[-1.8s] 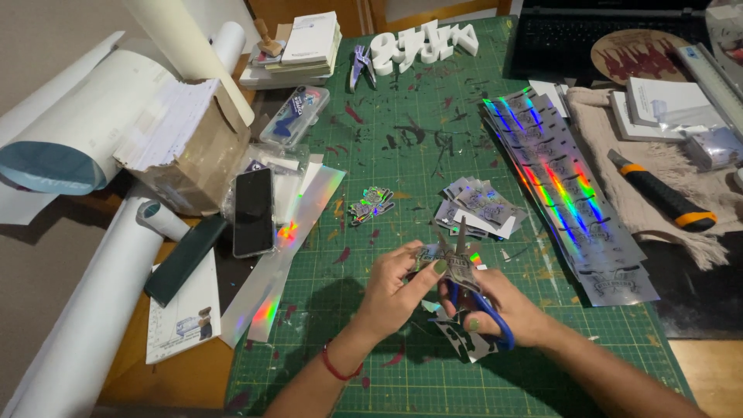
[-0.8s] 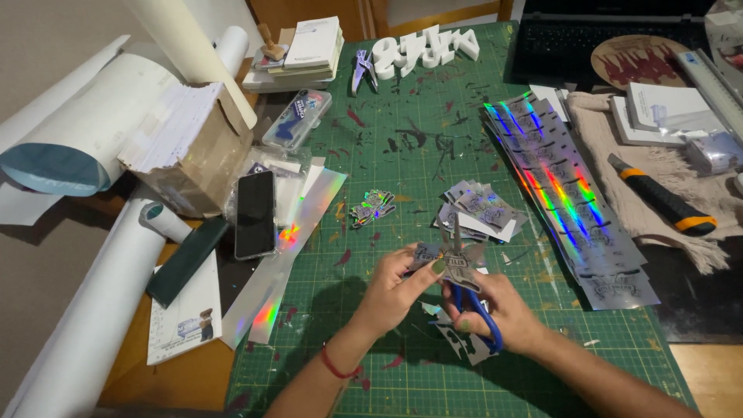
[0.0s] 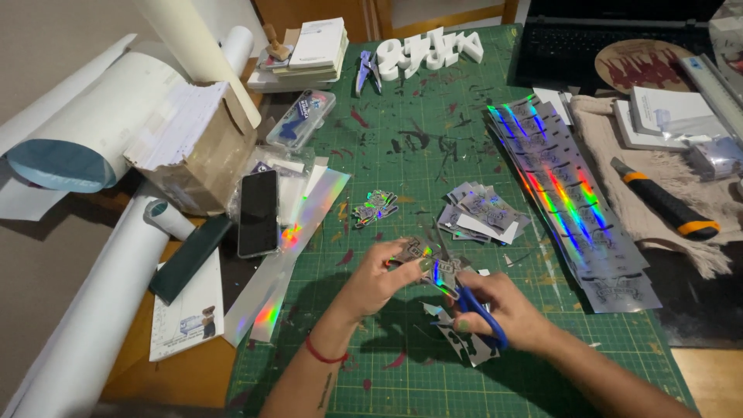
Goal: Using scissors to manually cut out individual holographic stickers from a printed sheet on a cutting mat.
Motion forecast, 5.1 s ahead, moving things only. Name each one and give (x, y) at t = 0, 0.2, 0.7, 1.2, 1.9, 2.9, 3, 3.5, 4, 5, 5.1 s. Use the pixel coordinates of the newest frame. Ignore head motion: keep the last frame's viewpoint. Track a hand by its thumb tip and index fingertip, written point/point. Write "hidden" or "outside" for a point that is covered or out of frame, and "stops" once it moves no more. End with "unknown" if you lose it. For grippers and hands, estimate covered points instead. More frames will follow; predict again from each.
holographic sticker with black lettering: (431, 264) (429, 263) (438, 251) (431, 254) (427, 250) (428, 253) (428, 253) (424, 252) (419, 251) (427, 255) (427, 255)
left hand: (424, 262)/(434, 268) (424, 262)/(433, 269) (435, 260)/(422, 242) (419, 245)/(400, 274) (418, 244)/(403, 271) (421, 249)/(408, 275) (420, 248)/(408, 274) (417, 247)/(404, 271) (411, 243)/(404, 268) (420, 248)/(407, 271) (422, 248)/(408, 271)

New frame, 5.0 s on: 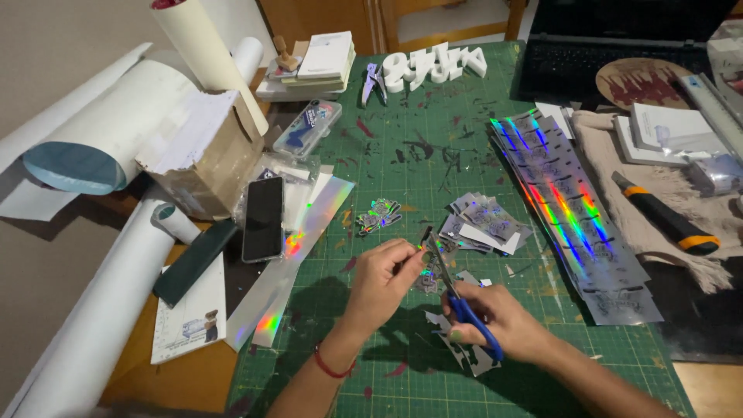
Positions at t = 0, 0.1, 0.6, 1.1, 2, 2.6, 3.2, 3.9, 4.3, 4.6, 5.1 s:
blue-handled scissors: (454, 298) (454, 298) (455, 298) (455, 297) (457, 295) (465, 295) (469, 296) (472, 296) (467, 293) (466, 293) (463, 289)
holographic sticker with black lettering: (431, 262) (431, 262) (433, 263) (434, 263) (434, 263) (441, 268) (450, 274) (454, 272) (449, 272) (442, 273) (436, 269)
left hand: (424, 255)/(411, 278) (426, 256)/(412, 278) (429, 256)/(416, 279) (430, 256)/(414, 281) (430, 256)/(417, 280) (435, 263)/(421, 285) (444, 269)/(427, 293) (450, 269)/(447, 289) (443, 265)/(424, 291) (436, 265)/(421, 289) (431, 262)/(405, 284)
right hand: (452, 330)/(448, 325) (453, 329)/(447, 324) (451, 327)/(445, 321) (453, 325)/(446, 319) (453, 325)/(445, 318) (460, 326)/(450, 317) (467, 327)/(450, 321) (462, 324)/(451, 322) stops

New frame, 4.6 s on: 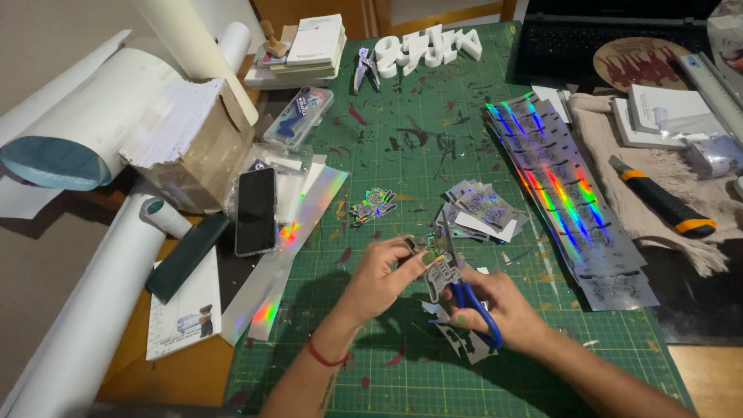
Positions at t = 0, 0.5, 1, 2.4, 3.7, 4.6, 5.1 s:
holographic sticker with black lettering: (435, 265) (430, 261) (438, 251) (428, 252) (416, 252) (420, 256) (439, 249)
left hand: (429, 257)/(415, 282) (424, 254)/(399, 276) (430, 256)/(429, 261) (415, 247)/(416, 256) (407, 239)/(409, 245) (415, 243)/(413, 254) (429, 252)/(428, 264)

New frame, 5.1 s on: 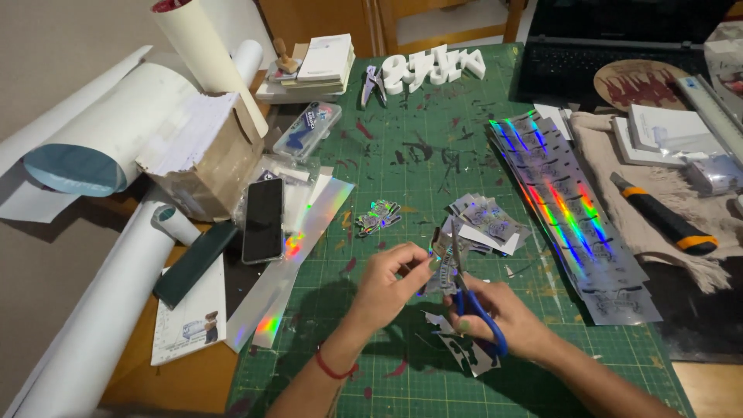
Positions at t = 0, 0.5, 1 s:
holographic sticker with black lettering: (445, 260) (436, 273) (438, 273)
left hand: (434, 263)/(433, 275) (433, 259)/(409, 283) (432, 261)/(418, 281)

